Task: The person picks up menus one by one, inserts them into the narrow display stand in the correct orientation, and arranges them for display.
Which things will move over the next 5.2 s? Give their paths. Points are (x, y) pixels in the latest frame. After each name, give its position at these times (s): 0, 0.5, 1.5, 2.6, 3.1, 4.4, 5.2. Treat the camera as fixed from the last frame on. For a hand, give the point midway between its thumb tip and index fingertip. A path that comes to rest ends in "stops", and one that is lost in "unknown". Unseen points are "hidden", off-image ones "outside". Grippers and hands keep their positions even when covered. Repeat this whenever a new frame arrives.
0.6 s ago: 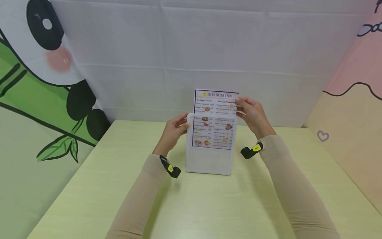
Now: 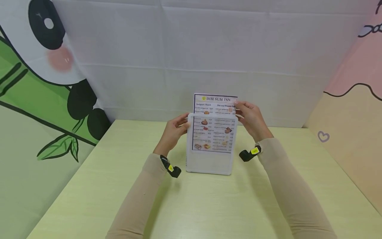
Dim Sum Inn paper menu: (214, 124) (213, 127) (214, 127) (212, 130) (211, 132) (211, 135) (212, 136)

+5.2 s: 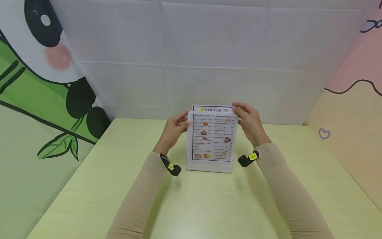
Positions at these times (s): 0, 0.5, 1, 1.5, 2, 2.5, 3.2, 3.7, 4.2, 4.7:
right hand: (226, 106) (226, 106) (225, 108) (225, 109) (224, 111) (224, 111) (225, 110) (225, 111) (226, 113) (229, 114)

